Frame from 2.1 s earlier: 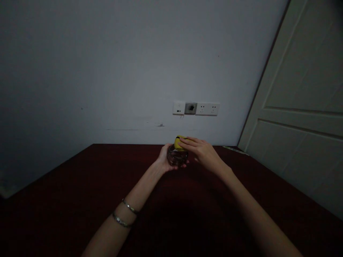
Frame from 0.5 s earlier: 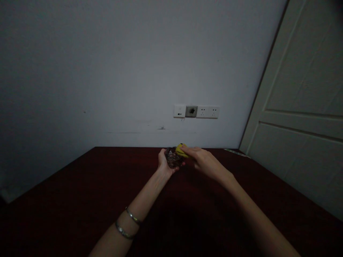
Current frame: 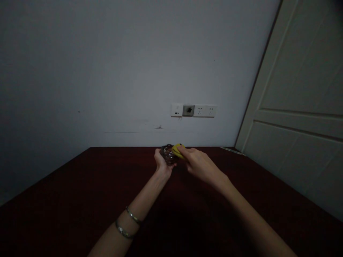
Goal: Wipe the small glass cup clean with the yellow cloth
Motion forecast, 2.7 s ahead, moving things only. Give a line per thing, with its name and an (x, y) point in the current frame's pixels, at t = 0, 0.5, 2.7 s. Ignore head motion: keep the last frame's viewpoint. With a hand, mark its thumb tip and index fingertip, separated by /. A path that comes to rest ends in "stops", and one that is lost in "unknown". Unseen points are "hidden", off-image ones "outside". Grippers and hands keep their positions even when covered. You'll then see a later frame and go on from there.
yellow cloth: (178, 151) (178, 154) (172, 162)
left hand: (162, 149)/(169, 149) (162, 149)/(170, 149) (170, 150)/(177, 152)
right hand: (189, 161)/(176, 149) (189, 163)/(176, 154) (192, 169)/(168, 163)

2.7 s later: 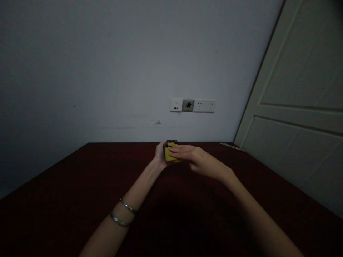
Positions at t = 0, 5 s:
left hand: (169, 143)/(176, 144) (163, 145)/(168, 143)
right hand: (191, 160)/(166, 155) (174, 157)/(161, 152)

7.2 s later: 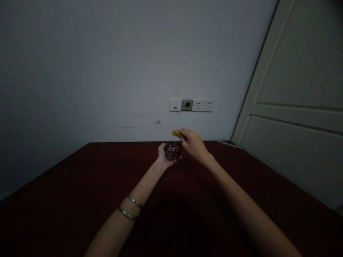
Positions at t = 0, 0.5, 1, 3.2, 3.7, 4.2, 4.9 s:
yellow cloth: (176, 133) (168, 141) (167, 150) (177, 136) (170, 139) (169, 150) (189, 139)
right hand: (179, 137)/(173, 134) (173, 145)/(165, 139) (177, 155)/(165, 150) (181, 141)/(175, 140) (178, 146)/(168, 139) (183, 155)/(167, 150) (199, 146)/(188, 138)

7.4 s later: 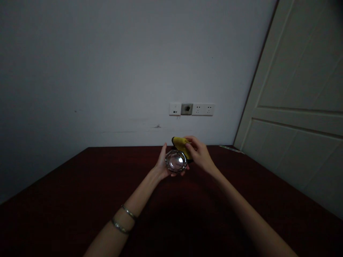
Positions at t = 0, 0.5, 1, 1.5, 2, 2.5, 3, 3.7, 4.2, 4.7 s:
small glass cup: (176, 161) (176, 163) (177, 170) (178, 170) (175, 164) (172, 165) (175, 168) (181, 156) (179, 158) (177, 162)
yellow cloth: (182, 146) (182, 154) (184, 163) (187, 166) (192, 160) (205, 173) (202, 176) (201, 168) (198, 170) (200, 161)
left hand: (168, 145)/(186, 160) (169, 146)/(187, 161) (174, 150)/(189, 171) (174, 151)/(189, 171) (169, 147)/(184, 163) (168, 147)/(186, 161) (171, 148)/(187, 166) (166, 147)/(180, 153) (169, 150)/(182, 156) (171, 150)/(181, 160)
right hand: (186, 144)/(182, 140) (182, 147)/(183, 152) (178, 163)/(176, 151) (178, 162)/(176, 154) (188, 152)/(184, 146) (183, 154)/(184, 162) (180, 161)/(186, 170) (183, 149)/(192, 158) (177, 151)/(186, 158) (191, 134)/(188, 144)

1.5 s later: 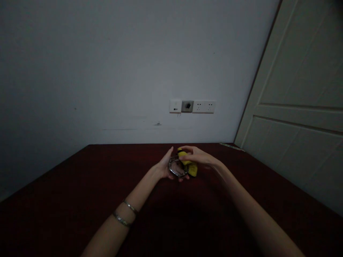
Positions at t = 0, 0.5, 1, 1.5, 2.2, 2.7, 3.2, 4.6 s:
small glass cup: (178, 166) (175, 160) (173, 162) (175, 164) (182, 153) (180, 155) (178, 158) (172, 153)
yellow cloth: (188, 162) (192, 157) (206, 169) (203, 172) (202, 165) (199, 166) (201, 158) (178, 147)
left hand: (175, 147)/(190, 168) (170, 143)/(185, 159) (169, 143)/(187, 158) (172, 145)/(188, 163) (167, 144)/(181, 150) (170, 146)/(183, 152) (172, 147)/(182, 156) (167, 141)/(175, 149)
right hand: (179, 158)/(176, 150) (189, 148)/(185, 143) (184, 150)/(185, 158) (181, 157)/(187, 166) (184, 146)/(193, 155) (178, 147)/(187, 155) (193, 131)/(189, 140) (175, 151)/(170, 137)

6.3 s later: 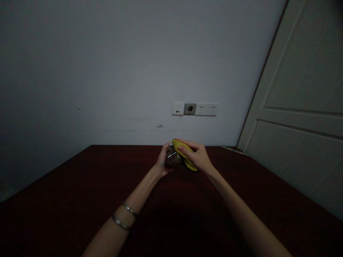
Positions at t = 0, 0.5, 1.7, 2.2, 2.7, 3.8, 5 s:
small glass cup: (173, 156) (171, 156) (173, 154) (174, 154) (174, 153) (178, 152) (176, 150)
yellow cloth: (184, 154) (183, 154) (182, 150) (180, 146) (180, 147) (189, 148) (187, 150)
right hand: (178, 148)/(175, 140) (178, 149)/(175, 140) (175, 149)/(174, 139) (175, 151)/(174, 136) (173, 163)/(176, 134) (179, 150)/(180, 140) (183, 147)/(181, 136)

